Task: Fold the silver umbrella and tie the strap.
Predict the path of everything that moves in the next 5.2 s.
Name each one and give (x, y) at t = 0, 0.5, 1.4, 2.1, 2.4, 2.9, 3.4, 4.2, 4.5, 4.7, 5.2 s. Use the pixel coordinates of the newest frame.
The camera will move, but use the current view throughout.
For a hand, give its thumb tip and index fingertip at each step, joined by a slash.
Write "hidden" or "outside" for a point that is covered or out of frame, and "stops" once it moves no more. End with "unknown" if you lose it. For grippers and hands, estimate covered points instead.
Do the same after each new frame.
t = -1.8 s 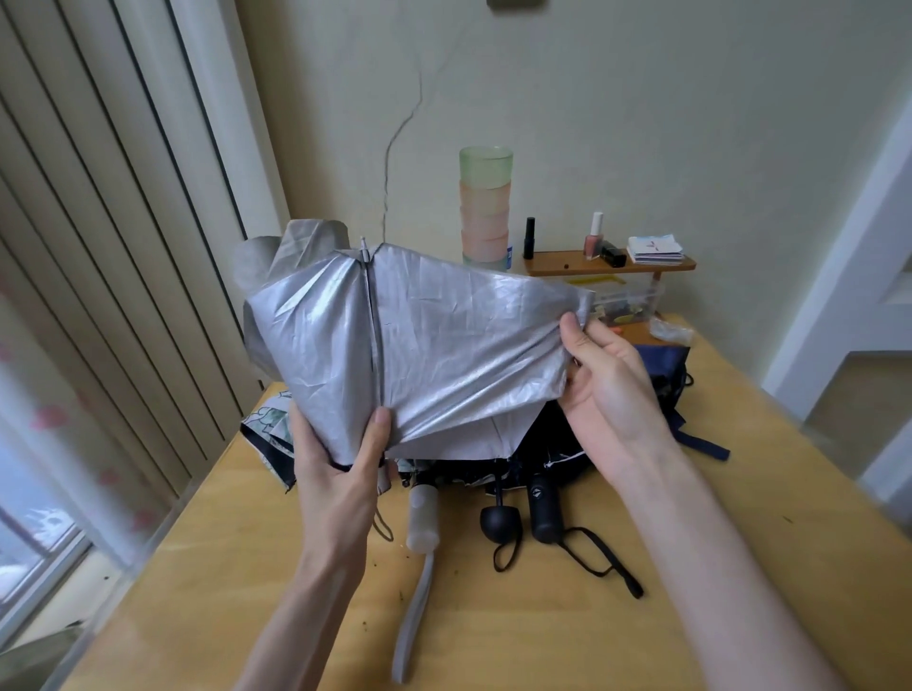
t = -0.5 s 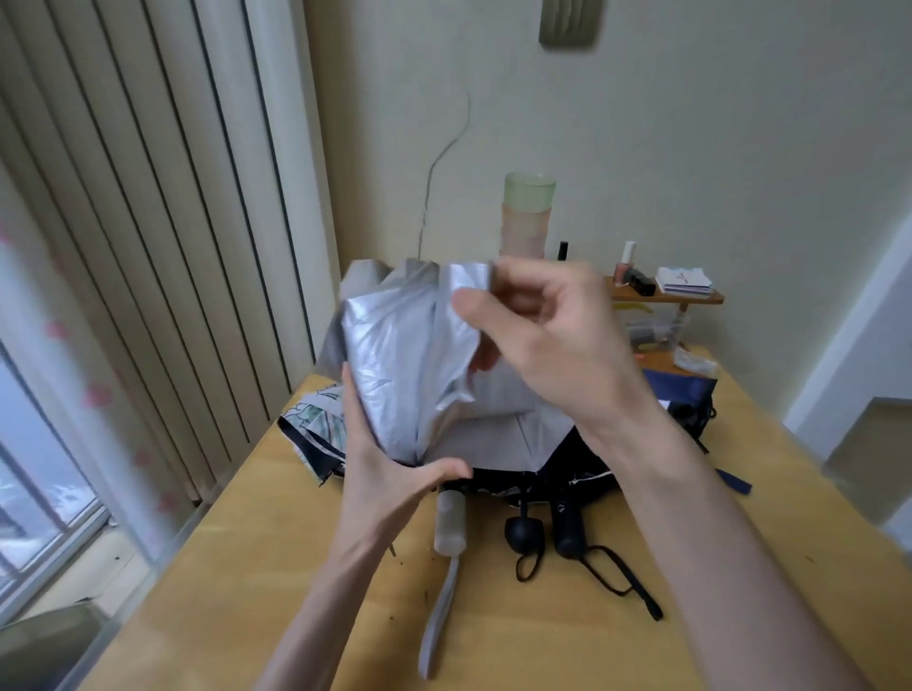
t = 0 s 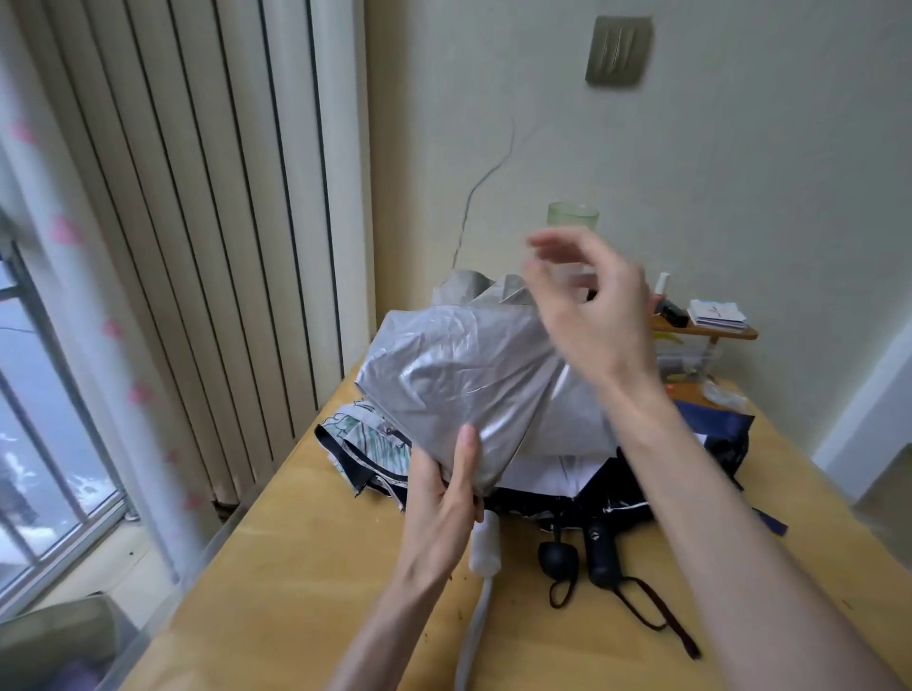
silver folding umbrella: (477, 378) (507, 386) (533, 377) (514, 420) (513, 414) (510, 391) (513, 393) (473, 384) stops
left hand: (472, 427)/(471, 452) (490, 436)/(514, 482) (487, 441)/(474, 389) (481, 404)/(510, 420) (486, 419)/(463, 383) (526, 453)/(474, 399) (517, 449)/(495, 449) (450, 419)/(447, 445) (442, 413)/(446, 445) (441, 415)/(444, 448) (432, 413)/(428, 445)
right hand: (518, 259)/(522, 238) (518, 272)/(517, 249) (533, 261)/(564, 296) (485, 283)/(528, 321) (496, 279)/(534, 316) (505, 261)/(545, 304) (478, 303)/(502, 302) (590, 380)/(572, 385) (594, 355)/(564, 369) (587, 356)/(561, 369) (611, 377)/(595, 396)

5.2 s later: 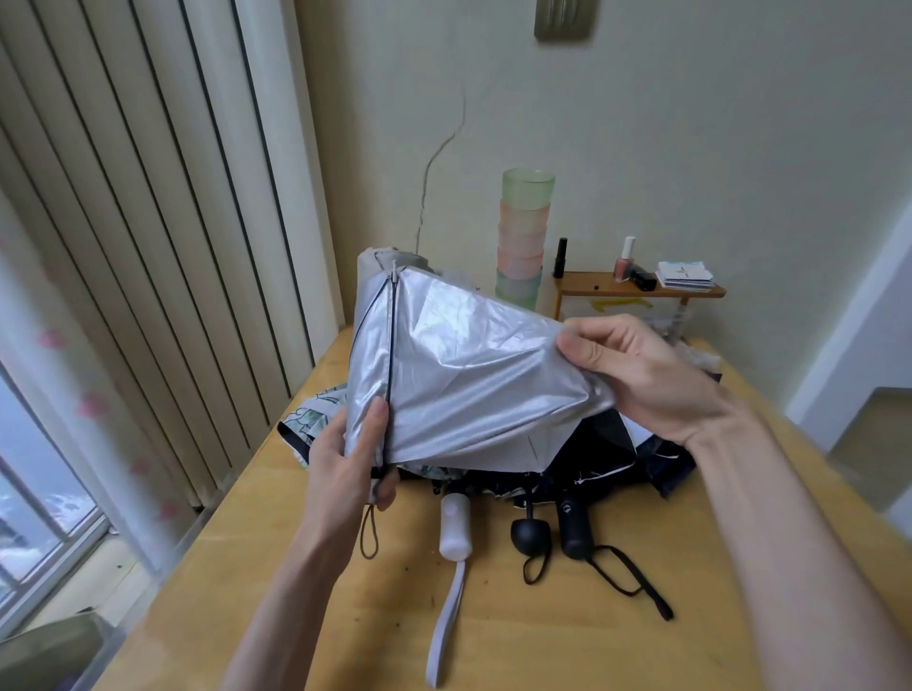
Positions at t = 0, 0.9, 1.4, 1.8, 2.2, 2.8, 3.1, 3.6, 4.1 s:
silver folding umbrella: (420, 363) (405, 360) (404, 358) (393, 358) (397, 361) (410, 361) (419, 359) (445, 373) (453, 362)
left hand: (384, 400)/(385, 434) (392, 404)/(385, 407) (385, 401)/(380, 402) (411, 410)/(373, 403) (419, 417)/(373, 399) (388, 403)/(364, 390) (400, 406)/(353, 386) (494, 461)/(433, 387) (456, 428)/(442, 434)
right hand: (563, 347)/(546, 369) (535, 395)/(563, 346) (565, 371)/(569, 352) (546, 365)/(537, 366) (561, 362)/(547, 366) (586, 345)/(571, 337) (574, 345)/(562, 341) (481, 300)/(485, 311) (492, 270)/(512, 228)

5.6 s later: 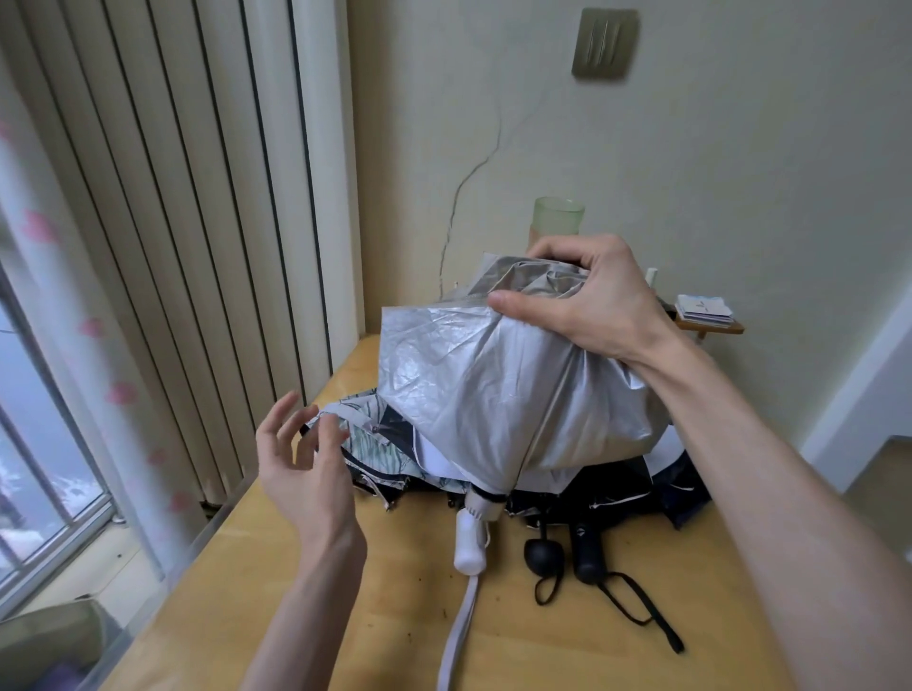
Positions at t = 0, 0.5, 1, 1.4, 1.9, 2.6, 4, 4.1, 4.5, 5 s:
silver folding umbrella: (510, 385) (514, 399) (487, 423) (486, 404) (443, 385) (438, 387) (457, 394) (457, 393) (451, 396) (438, 386)
left hand: (328, 415)/(299, 394) (549, 471)/(469, 371) (505, 456)/(470, 411) (507, 447)/(461, 400) (458, 422)/(428, 441) (407, 409)/(404, 437) (435, 420)/(426, 429) (443, 421)/(427, 426) (448, 423)/(418, 418) (442, 418)/(405, 407)
right hand: (498, 301)/(526, 296) (464, 293)/(499, 310) (422, 307)/(465, 319) (437, 279)/(489, 304) (514, 342)/(511, 315) (576, 353)/(577, 354) (591, 423)/(594, 409) (572, 424)/(586, 401) (577, 428)/(573, 409) (576, 444)/(580, 383)

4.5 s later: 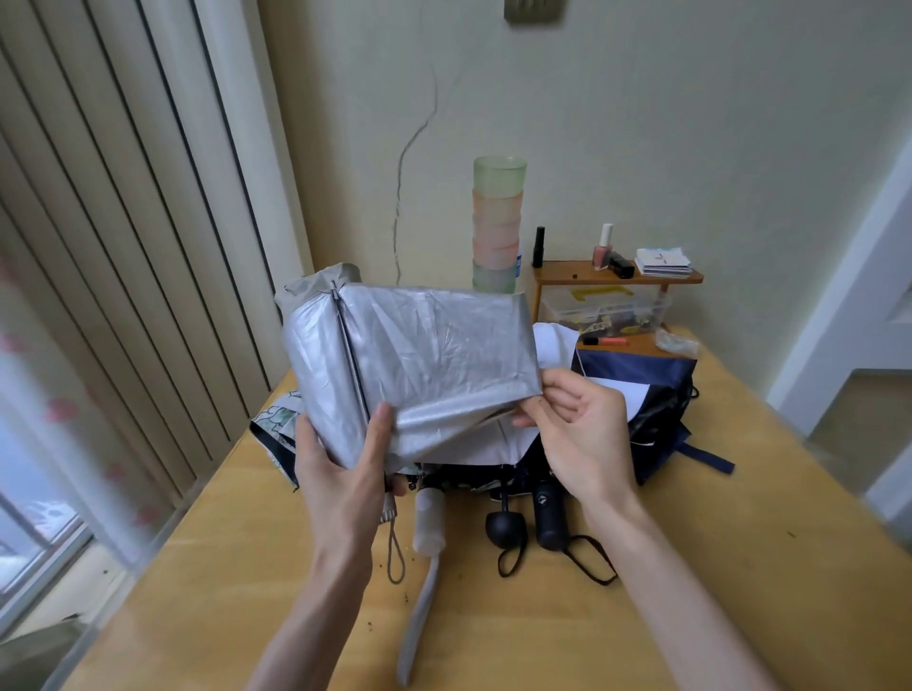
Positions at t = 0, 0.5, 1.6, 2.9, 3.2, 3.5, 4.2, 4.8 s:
silver folding umbrella: (388, 376) (371, 366) (404, 381) (446, 391) (445, 392) (474, 375) (474, 379) (459, 422)
left hand: (385, 404)/(355, 403) (376, 400)/(340, 392) (372, 399)/(354, 382) (408, 434)/(447, 462) (399, 401)/(448, 429) (364, 387)/(357, 376) (321, 377)/(361, 371) (332, 385)/(359, 358)
right hand: (524, 395)/(516, 376) (523, 411)/(521, 348) (526, 344)/(522, 369) (419, 299)/(424, 263) (418, 293)/(447, 294) (449, 281)/(474, 281) (443, 288)/(474, 289) (426, 291)/(468, 326)

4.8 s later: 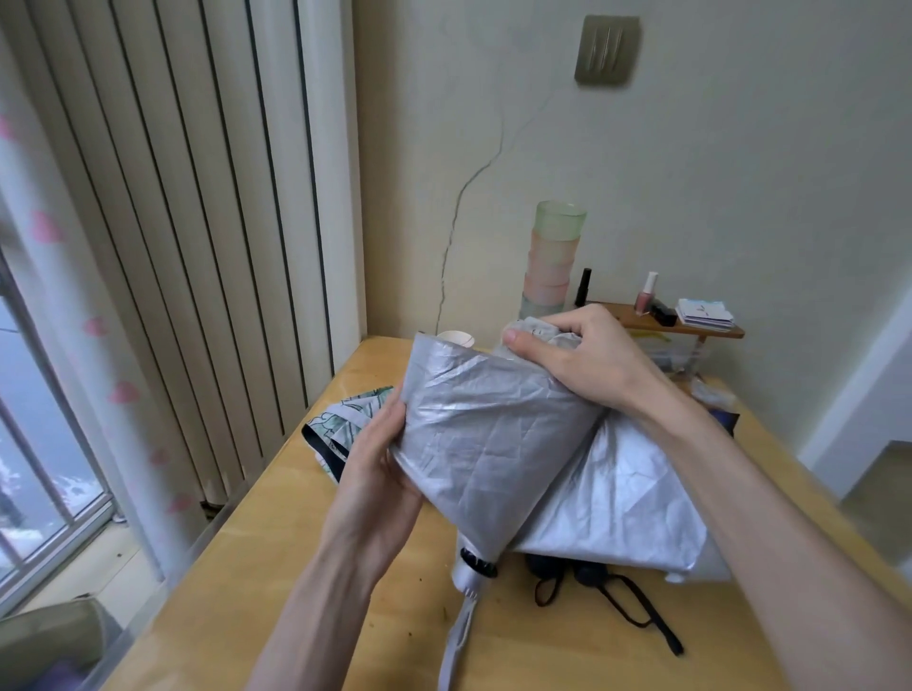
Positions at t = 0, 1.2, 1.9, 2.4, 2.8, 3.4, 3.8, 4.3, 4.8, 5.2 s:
silver folding umbrella: (520, 449) (524, 412) (521, 425) (517, 424) (518, 425) (505, 426) (450, 393) (438, 394) (473, 404) (454, 396)
left hand: (407, 401)/(429, 379) (522, 454)/(467, 385) (524, 460)/(517, 453) (518, 462)/(502, 434) (512, 458)/(478, 502) (494, 446)/(485, 458) (441, 418)/(428, 458) (431, 416)/(417, 449) (440, 417)/(434, 453) (425, 412)/(419, 445)
right hand: (506, 326)/(531, 359) (509, 286)/(565, 316) (475, 286)/(548, 322) (473, 339)/(518, 317) (459, 343)/(519, 323) (458, 350)/(497, 318) (524, 421)/(559, 357) (584, 399)/(579, 389) (619, 398)/(593, 383) (592, 436)/(584, 413)

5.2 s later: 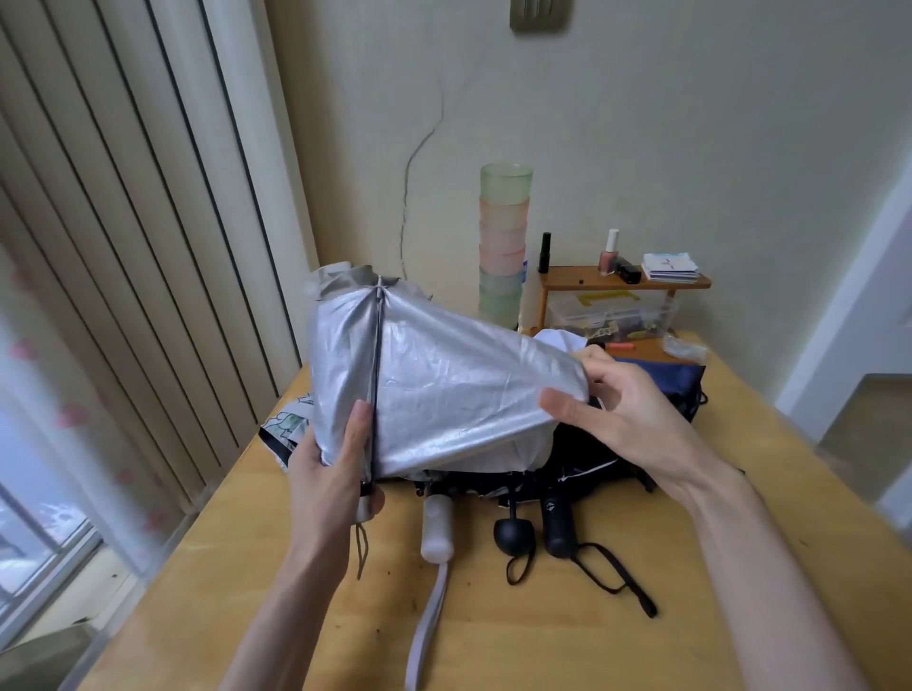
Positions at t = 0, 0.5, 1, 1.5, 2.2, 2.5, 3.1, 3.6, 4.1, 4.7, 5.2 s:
silver folding umbrella: (392, 382) (373, 378) (353, 378) (348, 376) (362, 371) (365, 373) (375, 374) (365, 377) (403, 380) (429, 380) (466, 382)
left hand: (364, 402)/(366, 437) (357, 406)/(360, 431) (338, 402)/(344, 420) (330, 402)/(334, 413) (351, 401)/(346, 410) (356, 406)/(346, 415) (367, 411)/(350, 427) (364, 411)/(348, 421) (485, 480)/(431, 423) (441, 431)/(448, 418) (364, 416)/(347, 384)
right hand: (534, 409)/(532, 384) (487, 405)/(524, 379) (510, 399)/(515, 338) (504, 399)/(501, 380) (509, 364)/(500, 379) (526, 364)/(508, 366) (526, 343)/(502, 376) (511, 369)/(503, 386) (403, 326)/(416, 360) (441, 292)/(468, 235) (459, 271)/(490, 289)

